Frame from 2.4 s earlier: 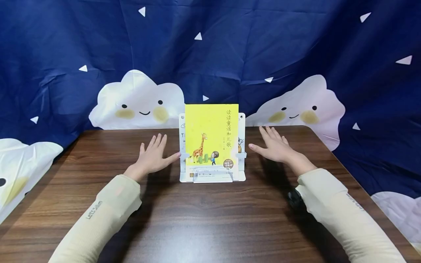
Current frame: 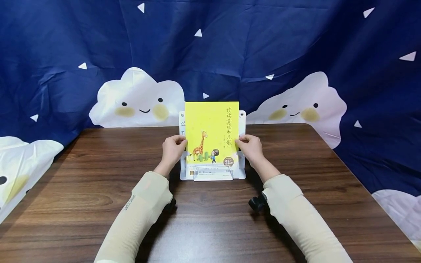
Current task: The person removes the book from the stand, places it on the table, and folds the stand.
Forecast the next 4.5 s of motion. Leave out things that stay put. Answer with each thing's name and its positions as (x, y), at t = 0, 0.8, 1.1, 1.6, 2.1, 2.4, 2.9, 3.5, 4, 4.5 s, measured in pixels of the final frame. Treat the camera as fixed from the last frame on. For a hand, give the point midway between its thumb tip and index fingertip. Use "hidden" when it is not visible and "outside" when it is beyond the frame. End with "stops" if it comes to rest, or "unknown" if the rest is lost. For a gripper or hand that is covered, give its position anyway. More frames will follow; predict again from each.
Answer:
yellow book: (212, 140) (212, 137) (211, 132) (211, 124) (210, 111) (209, 105) (197, 103) (175, 114) (163, 125) (152, 134)
left hand: (191, 140) (190, 138) (190, 134) (189, 127) (188, 118) (185, 113) (173, 111) (151, 119) (139, 125) (125, 132)
right hand: (241, 140) (242, 138) (242, 134) (243, 125) (245, 113) (244, 108) (233, 106) (210, 112) (198, 122) (187, 130)

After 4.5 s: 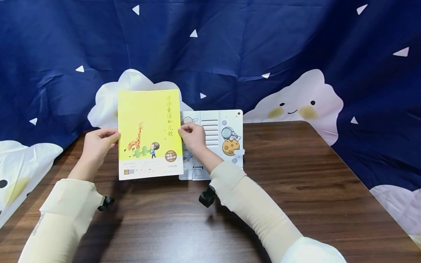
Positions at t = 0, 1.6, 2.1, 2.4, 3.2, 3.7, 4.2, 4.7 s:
yellow book: (150, 134) (135, 158) (137, 163) (139, 165) (140, 168) stops
right hand: (184, 130) (168, 155) (169, 161) (170, 165) (171, 170) (172, 170) (171, 166) (168, 164)

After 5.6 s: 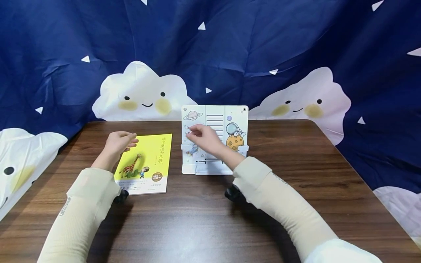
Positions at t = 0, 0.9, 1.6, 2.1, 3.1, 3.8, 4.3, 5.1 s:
white folding book stand: (214, 139) (214, 139) (215, 140) (214, 140) (213, 142) (212, 143) (212, 145) (212, 147)
left hand: (140, 135) (174, 130) (187, 134) (188, 136) (188, 145) (190, 153) (194, 160) (205, 170)
right hand: (192, 133) (238, 123) (253, 129) (250, 136) (248, 133) (244, 129) (240, 127) (233, 125)

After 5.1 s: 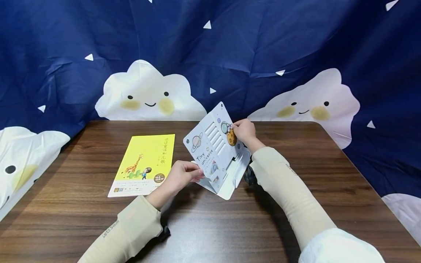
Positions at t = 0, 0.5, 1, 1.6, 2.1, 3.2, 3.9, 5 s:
white folding book stand: (216, 149) (219, 150) (220, 151) (223, 152) stops
left hand: (209, 172) (217, 177) (224, 178) (233, 178) (238, 177) (243, 177) (248, 174) (235, 170)
right hand: (238, 126) (233, 125) (229, 124) (225, 123) (225, 124) (222, 125) (220, 123) (219, 121)

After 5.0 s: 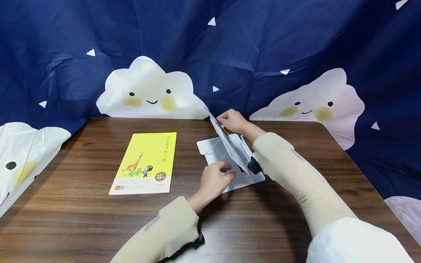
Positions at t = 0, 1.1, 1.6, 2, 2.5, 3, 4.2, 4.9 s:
left hand: (238, 170) (213, 158) (216, 162) stops
right hand: (222, 120) (245, 148) (247, 165) (247, 170) (247, 169) (248, 168) (258, 165) (259, 165)

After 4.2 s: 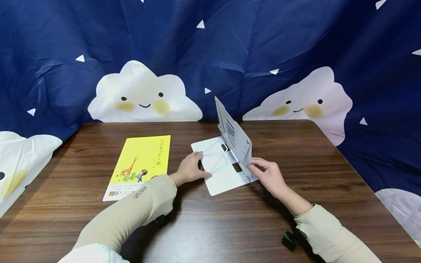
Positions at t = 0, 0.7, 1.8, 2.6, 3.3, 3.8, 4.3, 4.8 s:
white folding book stand: (230, 151) (230, 151) (233, 150) (232, 150) (229, 152) (227, 153) (224, 155) (221, 155)
left hand: (212, 163) (212, 163) (212, 164) (212, 167) (212, 155) (219, 130) (216, 127) (210, 135)
right hand: (251, 164) (252, 164) (256, 163) (254, 163) (250, 164) (247, 166) (243, 168) (239, 171)

